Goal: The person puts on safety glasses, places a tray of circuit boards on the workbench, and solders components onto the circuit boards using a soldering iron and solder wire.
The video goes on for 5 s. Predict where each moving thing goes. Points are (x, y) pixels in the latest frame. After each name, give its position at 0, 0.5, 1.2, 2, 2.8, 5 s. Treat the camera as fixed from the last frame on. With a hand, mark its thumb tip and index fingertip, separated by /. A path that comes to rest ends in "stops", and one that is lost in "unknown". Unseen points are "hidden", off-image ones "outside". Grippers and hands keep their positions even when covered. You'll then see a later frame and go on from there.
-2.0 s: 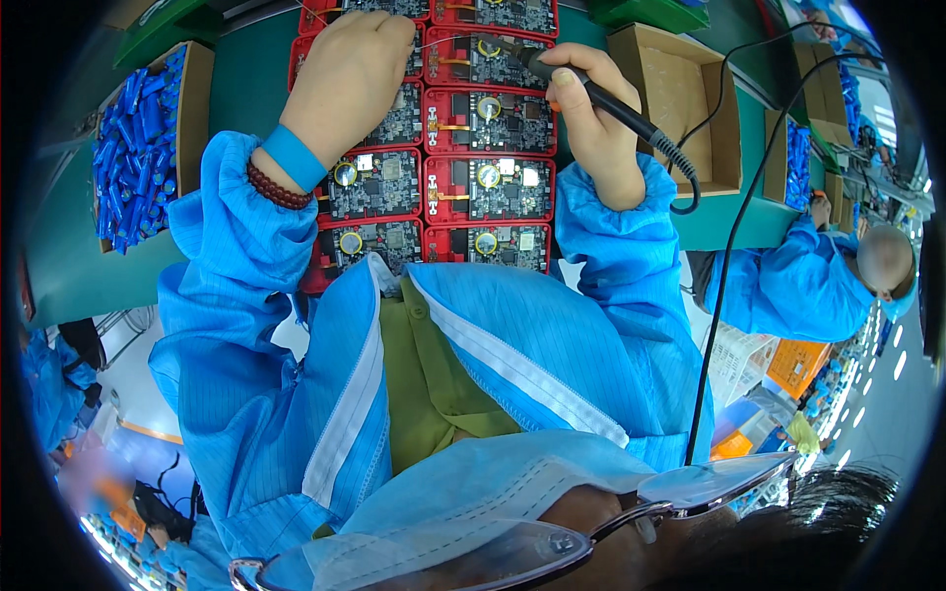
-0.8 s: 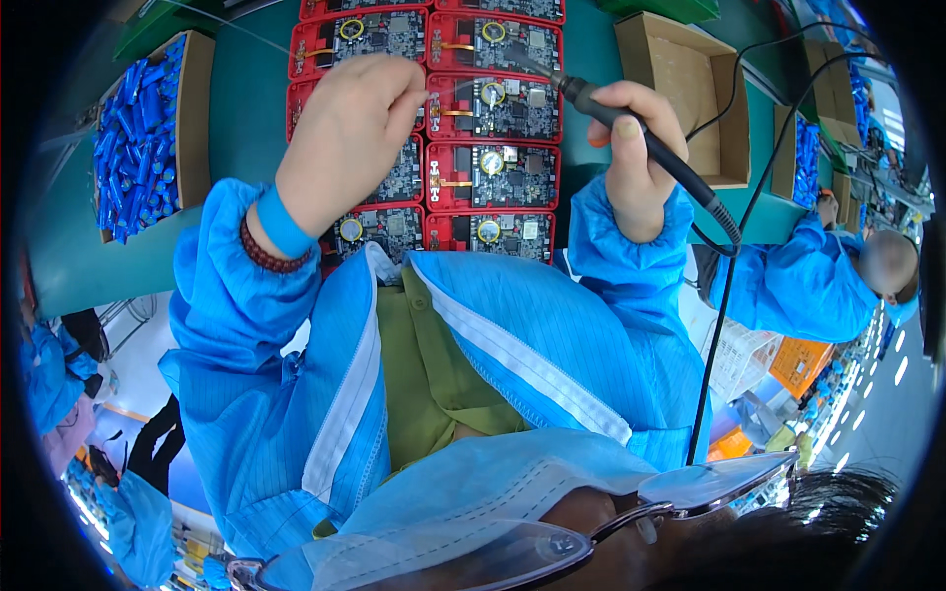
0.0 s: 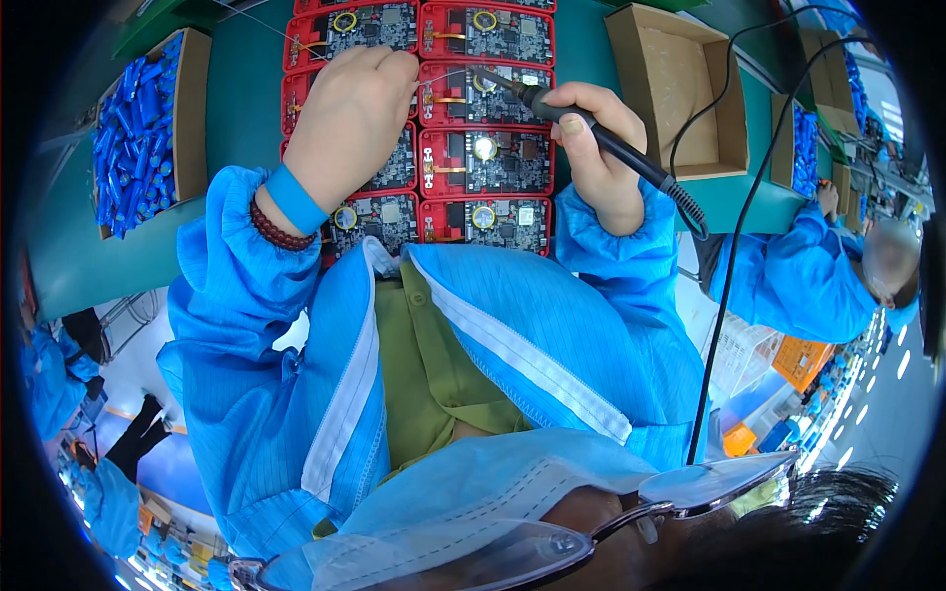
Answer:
black soldering iron: (594, 133) (597, 129) (619, 184) (600, 199) (600, 201) (608, 228)
thin silver solder wire: (421, 83) (426, 80) (433, 137) (439, 142) (455, 141) (426, 159)
left hand: (406, 82)/(405, 72) (414, 78)/(413, 71) (420, 134)/(416, 127) (425, 146)/(426, 134) (441, 141)/(443, 130) (516, 202)/(527, 202)
right hand: (554, 120)/(549, 100) (558, 119)/(555, 99) (601, 183)/(587, 155) (565, 191)/(560, 169) (562, 199)/(556, 176) (576, 233)/(585, 202)

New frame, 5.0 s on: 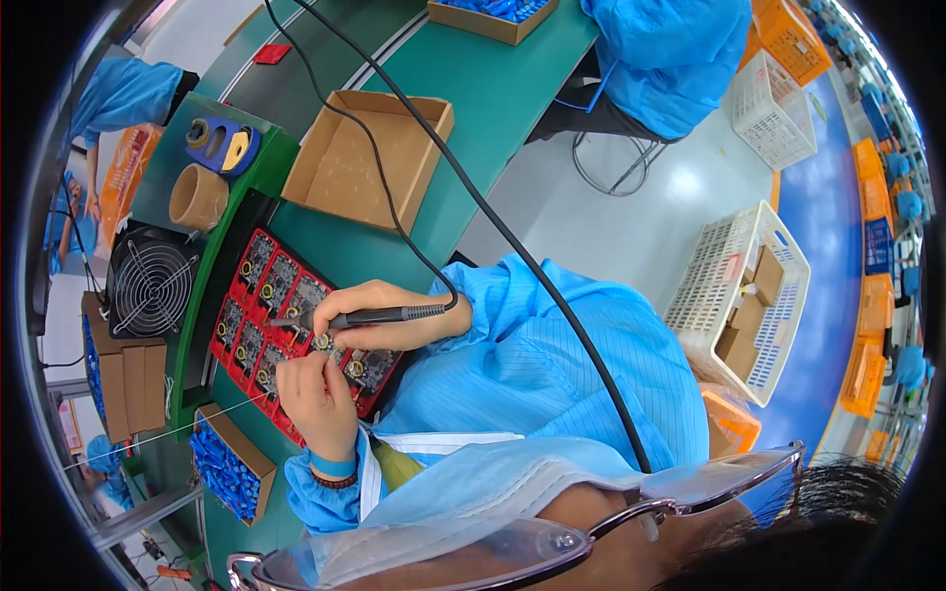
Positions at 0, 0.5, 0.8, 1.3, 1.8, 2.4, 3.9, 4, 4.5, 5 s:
black soldering iron: (364, 316) (375, 316) (381, 327) (402, 285) (403, 314) (389, 321) (357, 279) (352, 271) (341, 269) (345, 263)
thin silver solder wire: (259, 397) (249, 418) (275, 429) (257, 447) (279, 452) (282, 456) (240, 476) (233, 478) (212, 431) (201, 398)
left hand: (328, 360)/(325, 357) (322, 377)/(315, 371) (346, 390)/(343, 391) (333, 405)/(327, 402) (348, 411)/(341, 409) (347, 416)/(339, 415) (284, 430)/(281, 431) (268, 431)/(266, 431) (238, 416)/(234, 416) (228, 397)/(217, 394)
right hand: (343, 346)/(323, 334) (349, 339)/(331, 329) (357, 350)/(338, 343) (370, 317)/(353, 305) (391, 349)/(378, 332) (379, 358)/(366, 341) (352, 287)/(334, 279) (347, 276)/(328, 264) (314, 276)/(303, 267) (317, 266)/(309, 259)

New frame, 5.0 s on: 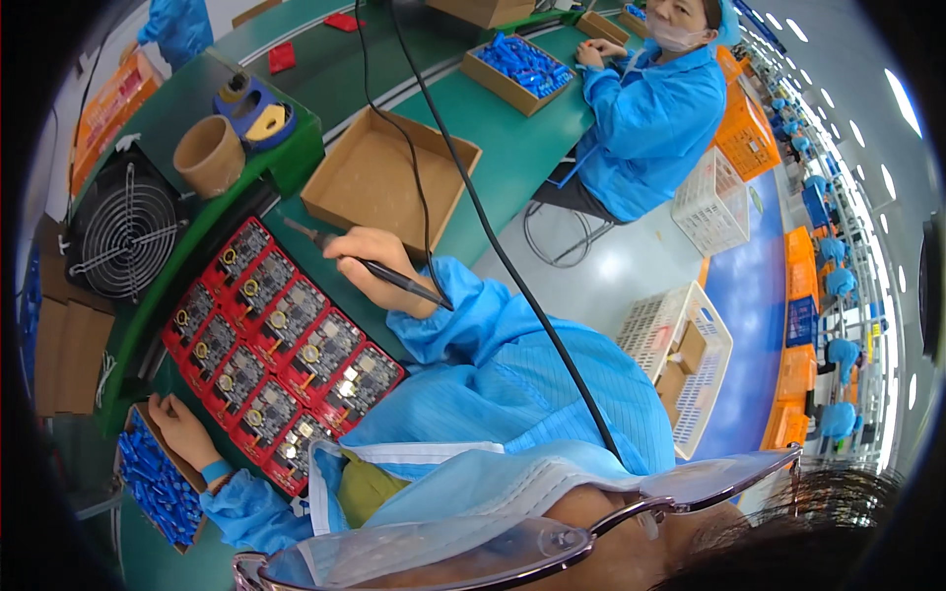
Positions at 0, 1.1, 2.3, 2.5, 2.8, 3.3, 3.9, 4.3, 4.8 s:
thin silver solder wire: (151, 387) (174, 397) (169, 392) stops
left hand: (168, 397)/(154, 391) (189, 413)/(192, 407) (187, 407)/(190, 401) (187, 407)/(189, 400) (177, 429)/(172, 421) (147, 494)/(135, 495) (139, 493)/(132, 491) (136, 498)/(128, 492) (117, 529)/(110, 516)

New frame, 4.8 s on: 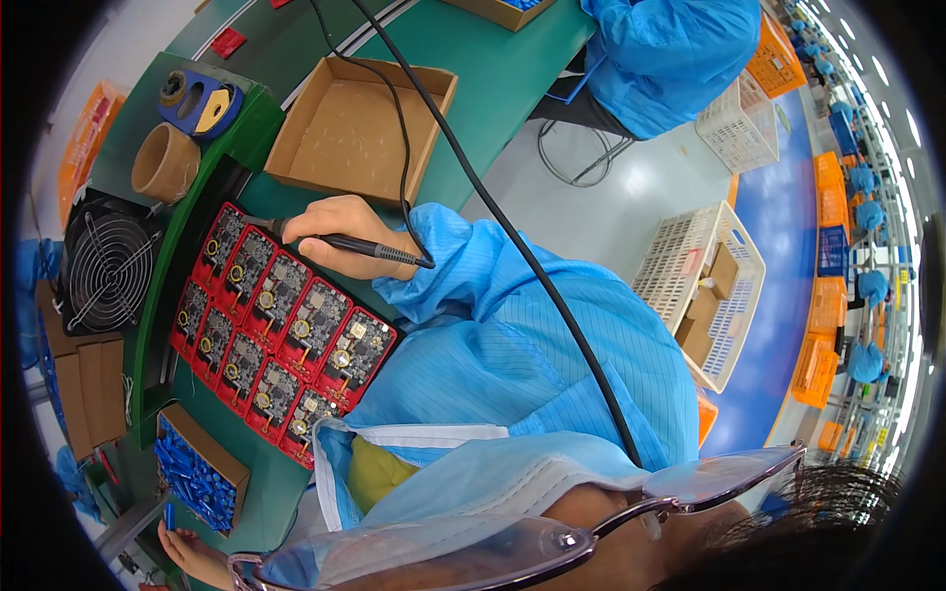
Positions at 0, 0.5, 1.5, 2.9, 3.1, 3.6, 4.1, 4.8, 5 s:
black soldering iron: (340, 241) (340, 284) (333, 305) (300, 343) (304, 343) (321, 363) (335, 358) (312, 266) (341, 368)
blue cylindrical battery: (170, 516) (277, 377) (306, 351) (302, 412) hidden hidden hidden hidden hidden
left hand: (168, 533)/(161, 522) (256, 398)/(255, 378) (274, 375)/(273, 367) (310, 391)/(305, 389) (311, 397)/(310, 393) (313, 388)/(307, 385) (284, 392)/(284, 389) (265, 448)/(265, 446) (282, 452)/(281, 452)
right hand: (302, 249)/(293, 242) (315, 318)/(296, 307) (327, 353)/(298, 318) (306, 377)/(270, 367) (311, 376)/(276, 368) (308, 379)/(281, 385) (323, 352)/(285, 355) (312, 278)/(292, 259) (343, 395)/(322, 379)

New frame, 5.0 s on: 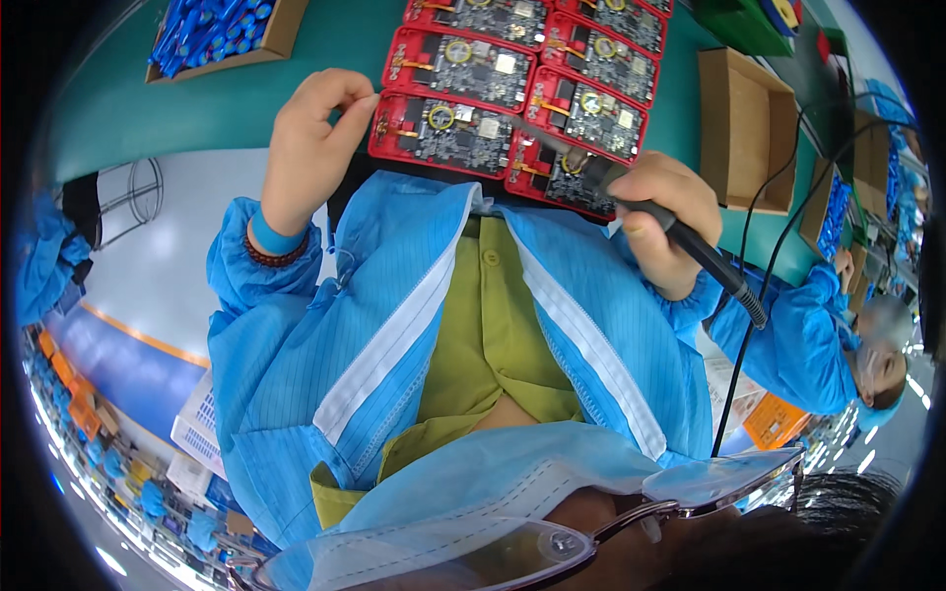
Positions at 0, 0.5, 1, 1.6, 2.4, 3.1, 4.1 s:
black soldering iron: (673, 229) (570, 158) (569, 146) (571, 143) (601, 155) (735, 109) (706, 128)
left hand: (364, 96)/(360, 94) (406, 107)/(402, 102) (407, 104)/(406, 97) (409, 105)/(405, 98) (414, 104)/(410, 98) (330, 53)/(326, 46) outside
right hand: (617, 221)/(618, 181) (514, 173)/(516, 136) (512, 156)/(510, 126) (516, 154)/(513, 120) (555, 171)/(548, 126) (777, 159)/(739, 94) (719, 147)/(696, 91)

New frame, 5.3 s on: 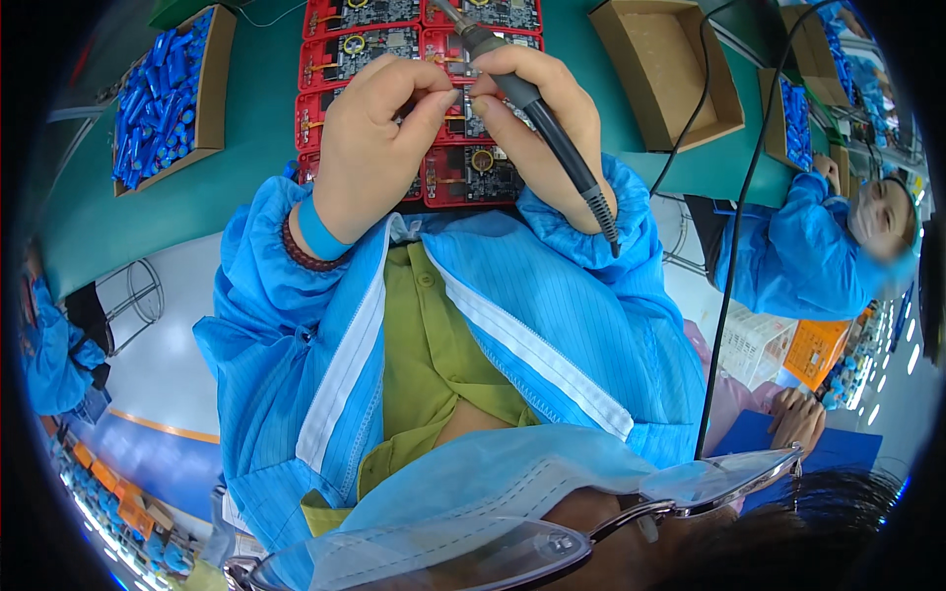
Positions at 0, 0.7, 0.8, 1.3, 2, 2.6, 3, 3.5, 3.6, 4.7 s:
black soldering iron: (538, 115) (526, 145) (522, 157) (688, 89) (580, 115) (656, 105) (722, 74) (512, 47) (490, 56) (451, 72)
left hand: (445, 100)/(443, 89) (451, 107)/(453, 98) (452, 108)/(454, 103) (404, 71)/(401, 71) (478, 104)/(473, 96) (355, 52)/(353, 49) (266, 102)/(265, 95) (310, 90)/(305, 91) (319, 94)/(314, 92) (323, 97)/(319, 96)
right hand: (476, 105)/(477, 65) (492, 124)/(488, 84) (503, 133)/(495, 92) (675, 64)/(691, 39) (514, 115)/(540, 69) (625, 76)/(633, 57) (705, 55)/(705, 36) (489, 51)/(468, 49) (458, 60)/(444, 59) (412, 90)/(407, 83)

